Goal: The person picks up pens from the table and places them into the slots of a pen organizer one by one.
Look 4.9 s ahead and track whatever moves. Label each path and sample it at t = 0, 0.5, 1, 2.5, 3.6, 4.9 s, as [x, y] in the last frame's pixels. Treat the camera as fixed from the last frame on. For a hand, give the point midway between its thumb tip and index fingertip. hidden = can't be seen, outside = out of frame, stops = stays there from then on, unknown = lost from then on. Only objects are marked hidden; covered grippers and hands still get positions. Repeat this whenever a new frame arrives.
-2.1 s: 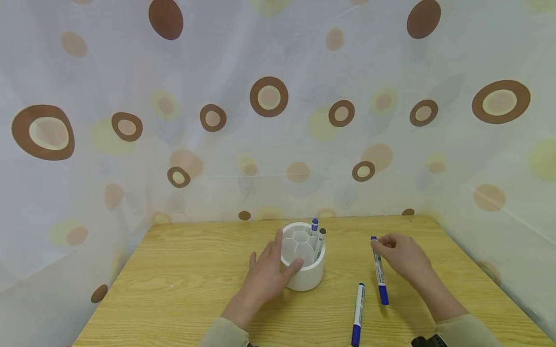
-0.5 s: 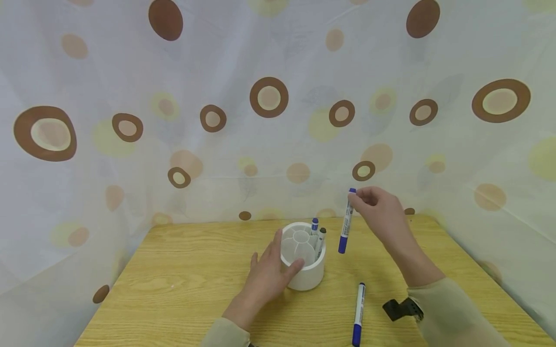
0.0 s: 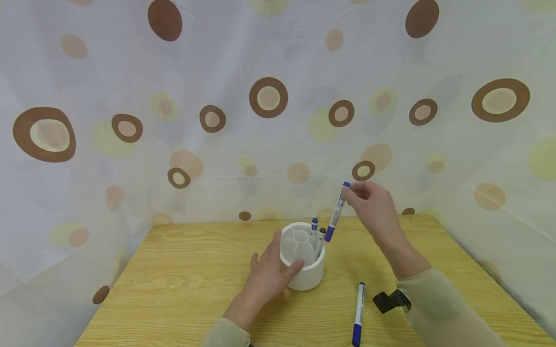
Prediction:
white marker with blue cap: [337, 212] [327, 205] [314, 202] [304, 219] [298, 226] [298, 226]
right hand: [348, 188] [339, 183] [328, 183] [313, 202] [312, 206] [346, 230]

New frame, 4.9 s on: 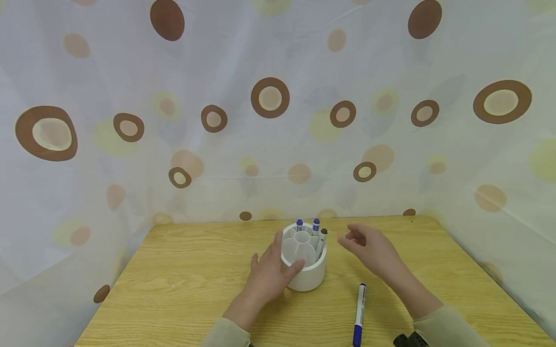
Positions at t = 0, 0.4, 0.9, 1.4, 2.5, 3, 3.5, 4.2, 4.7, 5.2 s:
white marker with blue cap: [360, 314] [360, 314] [360, 314] [360, 314] [360, 314] [358, 314] [358, 314] [379, 318] [377, 310] [369, 297]
right hand: [347, 231] [352, 247] [359, 263] [364, 275] [366, 287] [365, 288] [363, 288] [366, 287] [367, 279] [365, 264]

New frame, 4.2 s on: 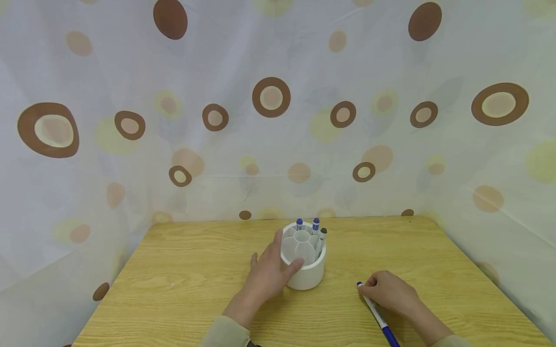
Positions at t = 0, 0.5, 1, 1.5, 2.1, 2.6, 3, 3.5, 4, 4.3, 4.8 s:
white marker with blue cap: [378, 316] [376, 308] [368, 296] [357, 278] [349, 260] [338, 247] [329, 239] [323, 234] [319, 235] [315, 238] [312, 248]
right hand: [365, 286] [366, 278] [364, 263] [359, 249] [354, 234] [347, 223] [338, 216] [333, 214] [329, 216] [325, 220] [320, 229]

